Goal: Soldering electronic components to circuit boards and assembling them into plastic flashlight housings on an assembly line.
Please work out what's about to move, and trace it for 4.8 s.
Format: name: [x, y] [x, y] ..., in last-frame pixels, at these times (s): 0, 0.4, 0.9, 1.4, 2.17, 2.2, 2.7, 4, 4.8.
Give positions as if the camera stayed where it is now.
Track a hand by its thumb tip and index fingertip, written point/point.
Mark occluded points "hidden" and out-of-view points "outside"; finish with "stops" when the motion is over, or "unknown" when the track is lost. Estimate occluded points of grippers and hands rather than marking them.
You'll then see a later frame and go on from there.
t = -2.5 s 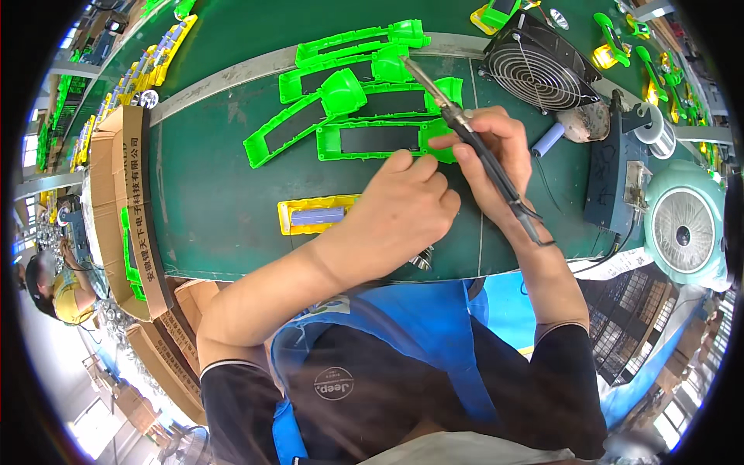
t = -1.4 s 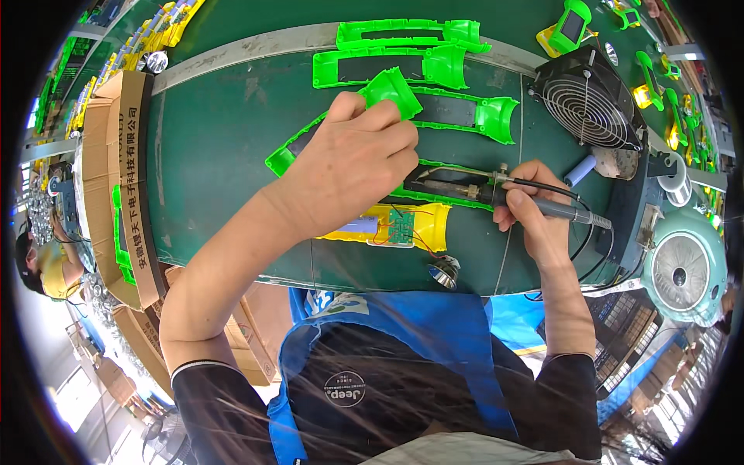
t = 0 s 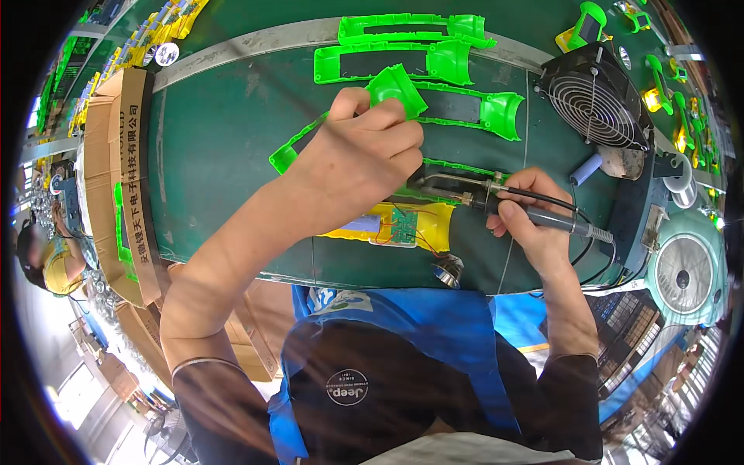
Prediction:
soldering iron with solder feeder: [511, 207] [528, 210] [538, 210] [562, 206] [555, 208] [554, 206] [544, 209] [544, 218] [555, 214]
green flashlight shell with solar panel: [439, 184] [439, 184] [439, 184] [439, 184] [420, 185] [419, 184] [421, 189] [430, 187] [428, 182]
left hand: [388, 171]/[399, 165] [385, 173]/[398, 166] [390, 167]/[400, 168] [398, 212]/[414, 195] [430, 197]/[430, 201] [431, 196]/[429, 201] [433, 193]/[428, 198] [437, 195]/[434, 197] [332, 269]/[333, 263]
right hand: [499, 198]/[504, 191] [526, 209]/[528, 196] [540, 211]/[539, 196] [575, 219]/[573, 198] [562, 201]/[551, 192] [557, 199]/[549, 193] [531, 206]/[533, 198] [537, 245]/[553, 209] [563, 230]/[567, 201]

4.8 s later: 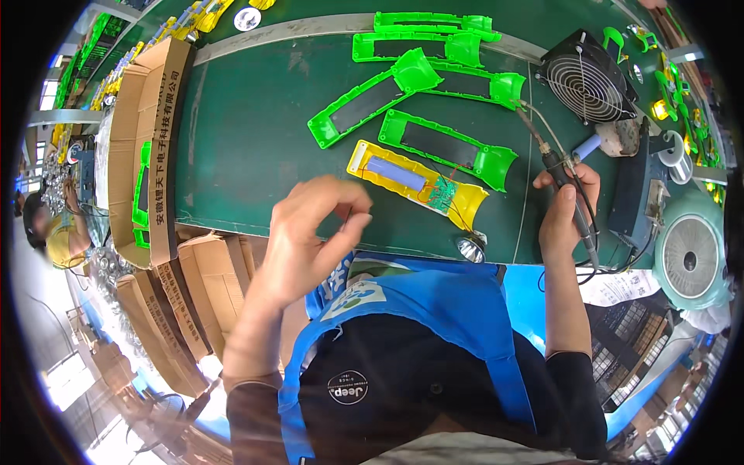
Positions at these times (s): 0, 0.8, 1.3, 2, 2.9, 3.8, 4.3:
soldering iron with solder feeder: [560, 177] [527, 204] [524, 208] [577, 157] [563, 172] [492, 159] [570, 163]
green flashlight shell with solar panel: [445, 146] [445, 146] [445, 146] [455, 155] [358, 195] outside outside
green flashlight shell with solar panel: [372, 99] [372, 99] [372, 99] [372, 99] [497, 133] [462, 145] [450, 108]
yellow flashlight shell with circuit board: [416, 184] [429, 192] [427, 192] [422, 189] [375, 211] outside outside
yellow flashlight shell with circuit board: outside outside outside outside outside outside [345, 173]
lavender cylindrical battery: hidden hidden hidden hidden outside outside [332, 149]
left hand: [357, 218]/[359, 207] [417, 198]/[423, 197] [419, 197]/[423, 194] [427, 154]/[441, 136] [333, 225]/[315, 197] outside [368, 194]/[349, 141]
right hand: [569, 187]/[570, 167] [526, 195]/[524, 190] [521, 208]/[522, 199] [581, 166]/[580, 144] [554, 160]/[571, 157] [474, 169]/[484, 149] [548, 170]/[570, 155]

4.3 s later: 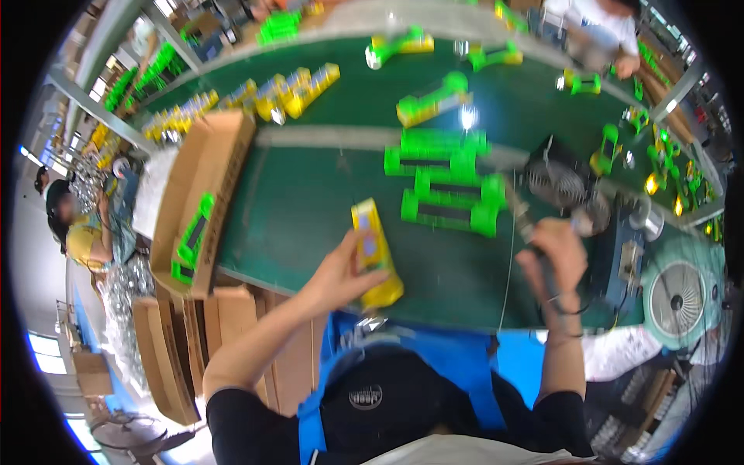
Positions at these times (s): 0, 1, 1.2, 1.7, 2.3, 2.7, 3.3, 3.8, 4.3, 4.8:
soldering iron with solder feeder: [535, 244] [510, 294] [507, 293] [503, 297] [512, 287] [526, 261] [524, 225] [499, 244] stops
green flashlight shell with solar panel: [451, 212] [451, 212] [451, 212] [451, 212] [451, 212] [451, 212] [451, 212] [457, 234] [461, 241] [461, 241]
yellow flashlight shell with circuit board: [375, 253] [433, 253] [432, 253] [431, 253] [431, 255] [431, 255] [415, 259] stops
lavender cylindrical battery: [369, 236] hidden hidden hidden hidden hidden hidden [396, 260] stops
left hand: [389, 272]/[377, 233] [432, 261]/[438, 256] [431, 262]/[436, 255] [429, 260]/[435, 254] [429, 259]/[435, 254] [429, 261]/[434, 254] [463, 257]/[467, 244] [420, 229]/[418, 231] [425, 233]/[425, 230] [424, 233]/[426, 231]
right hand: [518, 252]/[534, 238] [511, 294]/[514, 290] [505, 293]/[511, 288] [499, 295]/[508, 290] [515, 290]/[521, 283] [526, 270]/[537, 256] [515, 235]/[527, 217] [487, 248]/[494, 228] [500, 235]/[500, 238] [496, 245]/[497, 241]

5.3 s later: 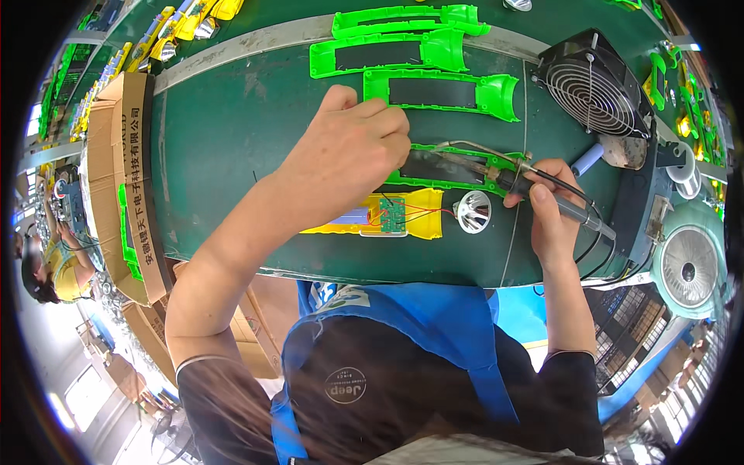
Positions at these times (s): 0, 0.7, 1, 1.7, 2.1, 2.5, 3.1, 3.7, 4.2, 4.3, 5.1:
soldering iron with solder feeder: [525, 188] [546, 168] [519, 161] [539, 197] [534, 204] [551, 209] [545, 205] [523, 212] stops
green flashlight shell with solar panel: [448, 169] [448, 169] [434, 162] [418, 171] [419, 173] [419, 174] [425, 170] [425, 161] stops
yellow flashlight shell with circuit board: [372, 214] [372, 214] [398, 216] [380, 201] [380, 201] [380, 201] [380, 201] [388, 204] [385, 199] [386, 200] [394, 213]
left hand: [387, 159]/[387, 159] [405, 207]/[413, 203] [439, 202]/[445, 199] [420, 183]/[425, 183] [424, 179]/[426, 182] [422, 179]/[424, 182] [431, 187]/[428, 186] [372, 212]/[385, 210] [355, 223]/[359, 221] [353, 225]/[355, 221] [373, 226]/[382, 222]
right hand: [534, 185]/[527, 173] [555, 175]/[552, 153] [524, 157]/[512, 138] [539, 189]/[537, 180] [533, 195]/[533, 189] [560, 206]/[555, 194] [558, 213]/[554, 194] [538, 214]/[533, 198] [533, 205]/[524, 191] [533, 204]/[524, 189] [526, 210]/[522, 195]

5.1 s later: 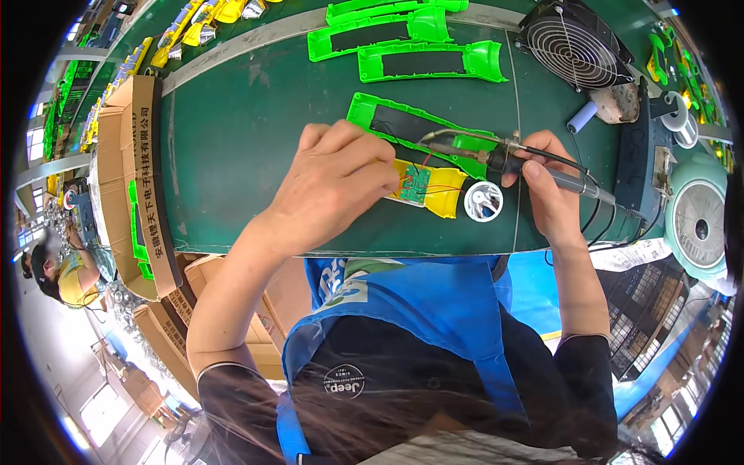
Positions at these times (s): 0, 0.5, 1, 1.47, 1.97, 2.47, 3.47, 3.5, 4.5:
soldering iron with solder feeder: [520, 166] [527, 188] [485, 199] [485, 201] [483, 197] [480, 204] [545, 208] [546, 208] [545, 215]
yellow flashlight shell with circuit board: [398, 183] [409, 185] [416, 188] [419, 188] [415, 198] [416, 200] [427, 203] stops
left hand: [378, 193]/[385, 185] [401, 194]/[400, 187] [367, 192]/[386, 169] [370, 189]/[374, 162] [378, 194]/[377, 175] [391, 210]/[404, 199] [423, 217]/[430, 211] [424, 217]/[430, 211] [430, 214]/[432, 211]
right hand: [527, 162]/[521, 151] [544, 182]/[529, 174] [470, 218]/[488, 192] [471, 217]/[486, 197] [473, 217]/[487, 195] [468, 221]/[485, 197] [556, 200]/[551, 193] [554, 200]/[549, 193] [547, 210]/[543, 202]

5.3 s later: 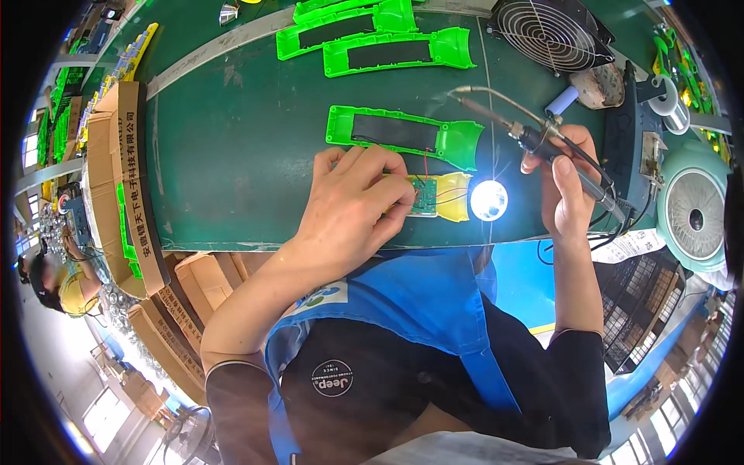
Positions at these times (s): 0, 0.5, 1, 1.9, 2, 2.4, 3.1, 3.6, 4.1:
soldering iron with solder feeder: [544, 149] [541, 90] [491, 70] [516, 143] [495, 137] [454, 103] [531, 175] [505, 180] [498, 182]
green flashlight shell with solar panel: [402, 135] [407, 137] [381, 173] outside outside outside outside hidden hidden
green flashlight shell with solar panel: [396, 53] [396, 53] [401, 61] [447, 115] [436, 121] [394, 93] [391, 75] stops
yellow flashlight shell with circuit board: [398, 195] [396, 196] [388, 199] outside outside outside outside outside hidden
yellow flashlight shell with circuit board: hidden hidden hidden outside outside [236, 114] [383, 136] stops
left hand: [395, 205]/[398, 202] [371, 126]/[380, 100] [354, 221]/[346, 185] outside outside [249, 123]/[245, 79] [385, 147]/[410, 125] [385, 149]/[387, 139] [383, 142]/[384, 137]
right hand: [559, 161]/[550, 138] [529, 98]/[537, 71] [464, 65]/[479, 40] [490, 150]/[506, 122] [471, 152]/[481, 124] [430, 111]/[443, 85] [552, 184]/[543, 169] [507, 178]/[512, 169] [496, 182]/[502, 171]

